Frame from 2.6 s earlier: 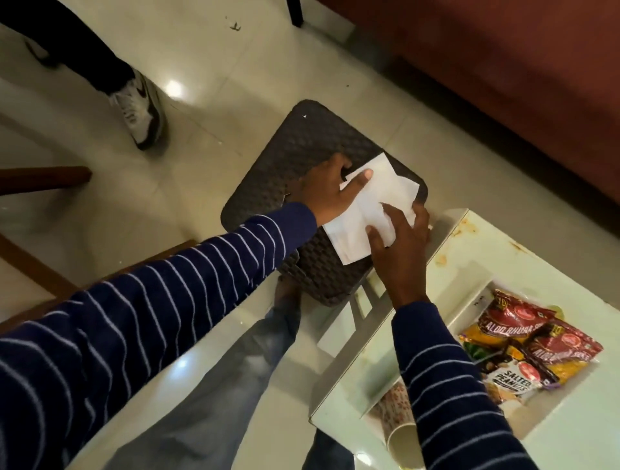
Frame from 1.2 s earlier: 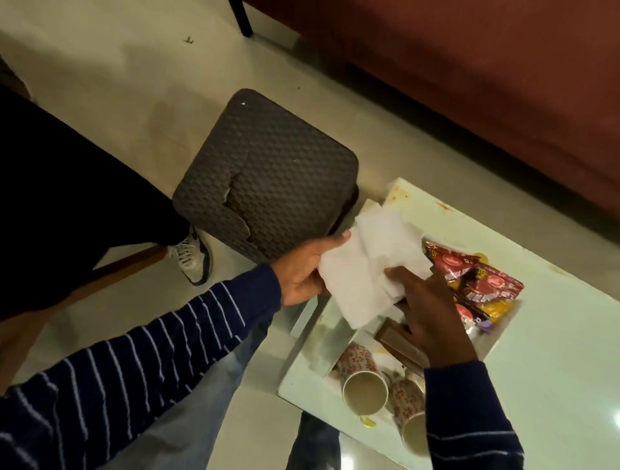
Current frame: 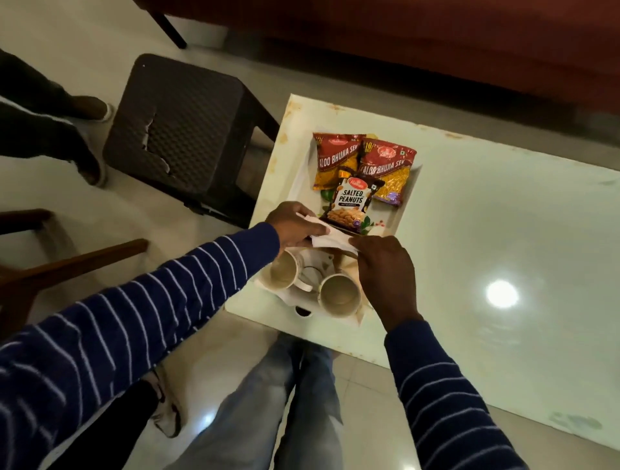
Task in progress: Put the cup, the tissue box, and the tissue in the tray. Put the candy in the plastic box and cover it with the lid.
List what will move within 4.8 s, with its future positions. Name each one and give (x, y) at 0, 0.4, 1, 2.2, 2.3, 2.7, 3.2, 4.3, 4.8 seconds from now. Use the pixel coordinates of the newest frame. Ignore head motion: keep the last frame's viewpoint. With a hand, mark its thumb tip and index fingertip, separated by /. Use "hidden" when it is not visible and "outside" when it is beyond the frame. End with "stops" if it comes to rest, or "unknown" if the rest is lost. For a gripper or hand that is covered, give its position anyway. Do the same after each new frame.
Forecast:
white paper tissue: (331, 235) (343, 244) (399, 248) stops
white rectangular serving tray: (341, 228) (341, 228) (345, 224) (472, 274) (469, 274) (471, 269) (475, 268) (493, 269) (493, 269)
left hand: (329, 231)/(315, 219) (279, 204)/(271, 214) (302, 309)/(304, 307) (384, 232)/(383, 245) (383, 232)/(382, 243) (383, 233)/(381, 246) (389, 231)/(390, 245) (427, 224)/(415, 215) outside
right hand: (363, 259)/(354, 244) (350, 252)/(353, 238) (372, 135)/(377, 129) (605, 306)/(585, 297) (600, 309)/(579, 299) (596, 303)/(575, 296) (600, 293)/(581, 290) outside outside

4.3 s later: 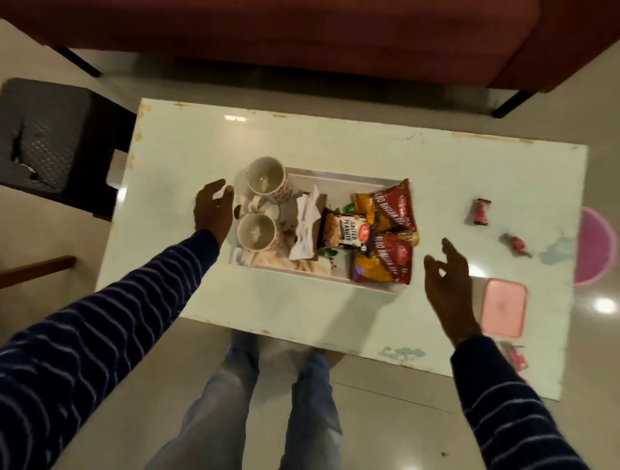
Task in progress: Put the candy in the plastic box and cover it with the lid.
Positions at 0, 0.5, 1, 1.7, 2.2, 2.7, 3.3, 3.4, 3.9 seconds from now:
clear plastic box: (502, 309) (502, 309) (504, 306) (504, 326) (485, 329) (463, 312) (462, 290) (464, 287) (459, 271)
pink plastic lid: (504, 307) (504, 307) (509, 305) (542, 333) (582, 339) (560, 316) (554, 319) stops
left hand: (228, 188)/(226, 183) (363, 300)/(362, 293) (436, 358)/(439, 304) (519, 358)/(495, 291) (499, 370)/(473, 293) (474, 349)/(450, 277) (479, 325)/(447, 262) (480, 320)/(450, 260) (476, 302)/(445, 246)
right hand: (429, 258)/(445, 242) (505, 322)/(537, 307) (475, 322)/(519, 298) (504, 348)/(532, 316) (573, 338)/(556, 327) (556, 319)/(549, 310) (539, 271)/(545, 253) (527, 261)/(528, 237) (506, 258)/(506, 243)

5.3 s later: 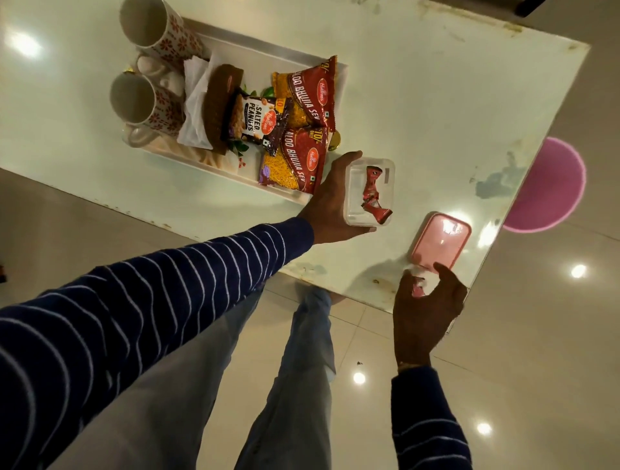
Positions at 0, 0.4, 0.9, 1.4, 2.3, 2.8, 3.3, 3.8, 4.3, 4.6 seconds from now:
clear plastic box: (369, 192) (362, 201) (358, 204) (356, 210) (353, 215) (351, 220) (370, 210) (344, 200) stops
pink plastic lid: (441, 242) (441, 242) (441, 242) (441, 242) (448, 238) (421, 243) (408, 215) (365, 207) (369, 193) (369, 197)
red wrapped candy: (418, 287) (403, 287) (396, 291) (356, 217) (324, 224) (324, 224) (324, 224) hidden hidden hidden
left hand: (375, 229)/(354, 159) (370, 238)/(347, 168) (368, 242)/(345, 180) (368, 249)/(349, 178) (361, 255)/(342, 185) (358, 257)/(342, 182) (374, 255)/(359, 161) (365, 251)/(355, 136) (366, 249)/(343, 121) (365, 245)/(360, 145)
right hand: (405, 276)/(432, 267) (414, 292)/(413, 288) (383, 291)/(395, 277) (365, 212)/(378, 194) (440, 251)/(441, 259) (422, 250)/(425, 246) (393, 233)/(401, 215) (324, 244)/(390, 170) (338, 219)/(385, 168) (326, 222)/(364, 160)

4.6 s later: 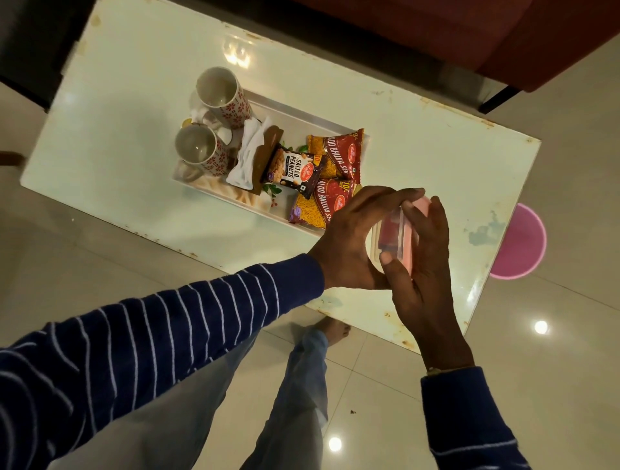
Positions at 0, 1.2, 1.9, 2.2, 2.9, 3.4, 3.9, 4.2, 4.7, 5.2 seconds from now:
clear plastic box: (390, 235) (418, 244) (422, 238) (417, 240) (417, 249) (418, 246) (407, 255) (405, 250) (390, 234) (389, 231)
pink plastic lid: (415, 231) (432, 225) (435, 221) (426, 223) (423, 226) (431, 226) (426, 245) (419, 247) (392, 231) (390, 228)
left hand: (405, 269)/(404, 193) (401, 252)/(406, 204) (400, 261)/(410, 182) (409, 261)/(418, 212) (406, 267)/(414, 219) (410, 266)/(421, 212) (391, 257)/(407, 231) (381, 251)/(406, 229) (333, 259)/(367, 214) (329, 256)/(353, 209)
right hand: (382, 248)/(411, 204) (395, 258)/(437, 228) (413, 258)/(470, 224) (403, 261)/(462, 211) (397, 264)/(432, 220) (421, 269)/(448, 234) (409, 255)/(420, 232) (387, 254)/(433, 227) (362, 229)/(414, 237) (354, 225)/(412, 234)

